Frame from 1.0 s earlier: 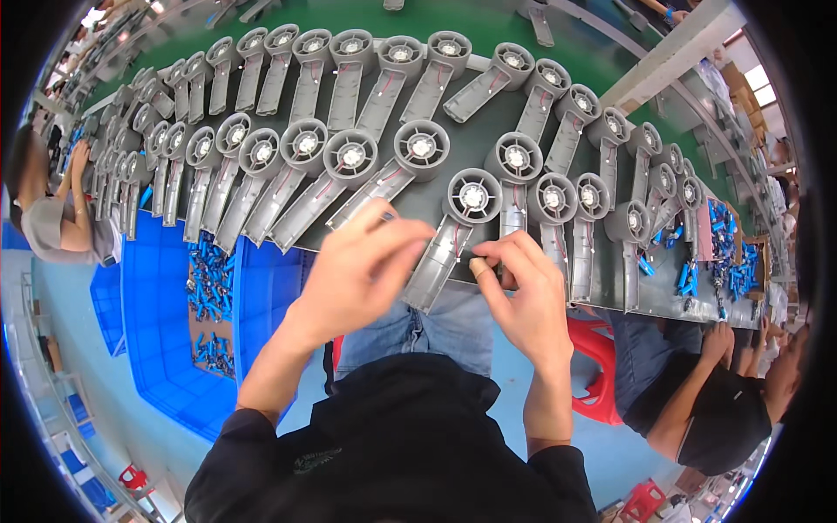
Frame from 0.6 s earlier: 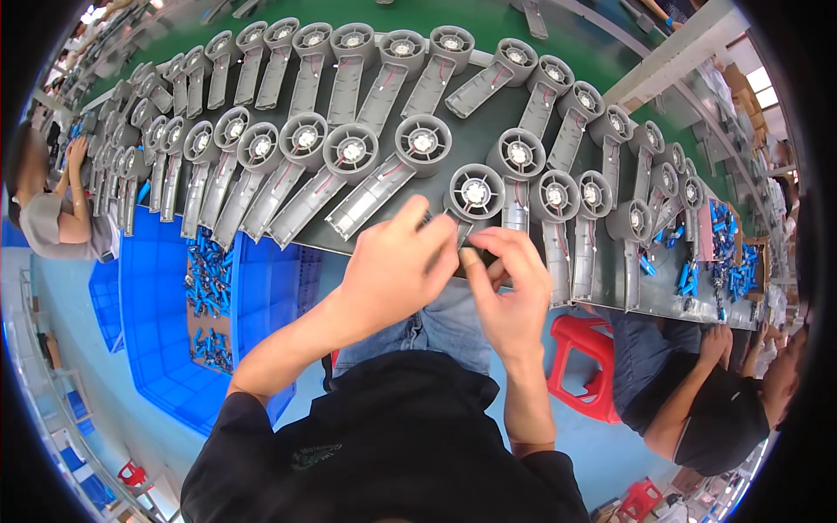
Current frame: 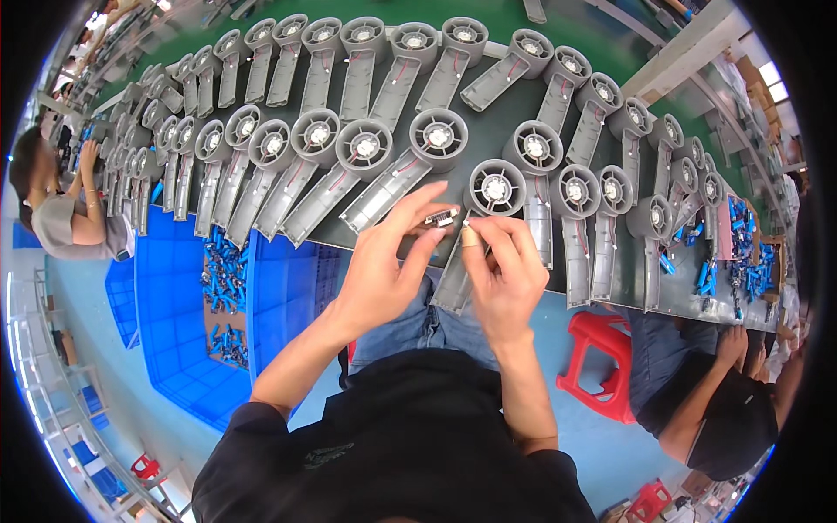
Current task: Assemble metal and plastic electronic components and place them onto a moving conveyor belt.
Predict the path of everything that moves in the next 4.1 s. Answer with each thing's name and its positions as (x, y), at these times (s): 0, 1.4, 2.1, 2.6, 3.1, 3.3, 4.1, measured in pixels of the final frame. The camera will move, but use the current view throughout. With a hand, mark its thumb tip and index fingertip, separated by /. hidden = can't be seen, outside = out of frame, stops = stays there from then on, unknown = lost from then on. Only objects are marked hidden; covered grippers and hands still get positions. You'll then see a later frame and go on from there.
gray fan housing with white hub: (480, 225) (478, 221) outside outside stops
blue battery with wired circuit board: (439, 220) (443, 263) (383, 80) outside stops
gray fan housing with black hub: hidden hidden outside outside outside (352, 26) (458, 209)
left hand: (433, 230)/(450, 199) (439, 233)/(460, 207) outside outside outside (301, 82)/(313, 15) (448, 259)/(438, 215)
right hand: (471, 232)/(475, 221) (475, 242)/(489, 237) outside/(480, 14) outside (673, 123)/(670, 142) (711, 247)/(705, 259) (723, 276)/(707, 271)

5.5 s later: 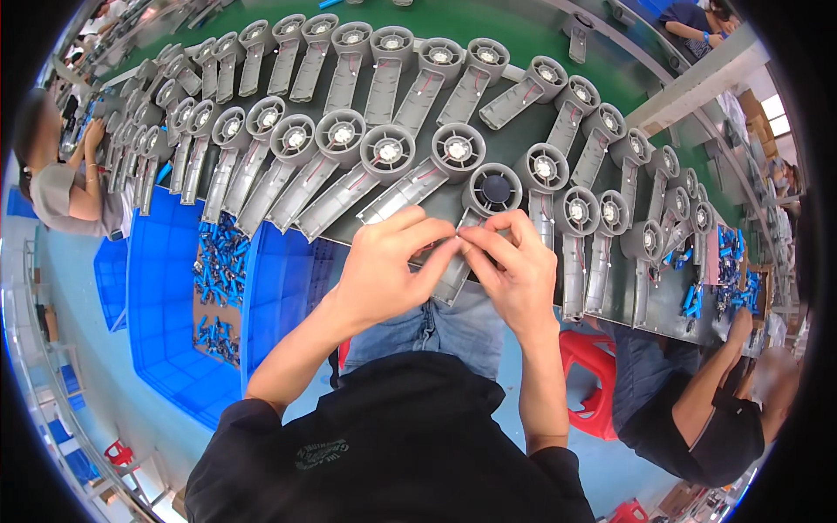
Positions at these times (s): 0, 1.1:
left hand: (447, 245)/(449, 236) (443, 247)/(453, 215)

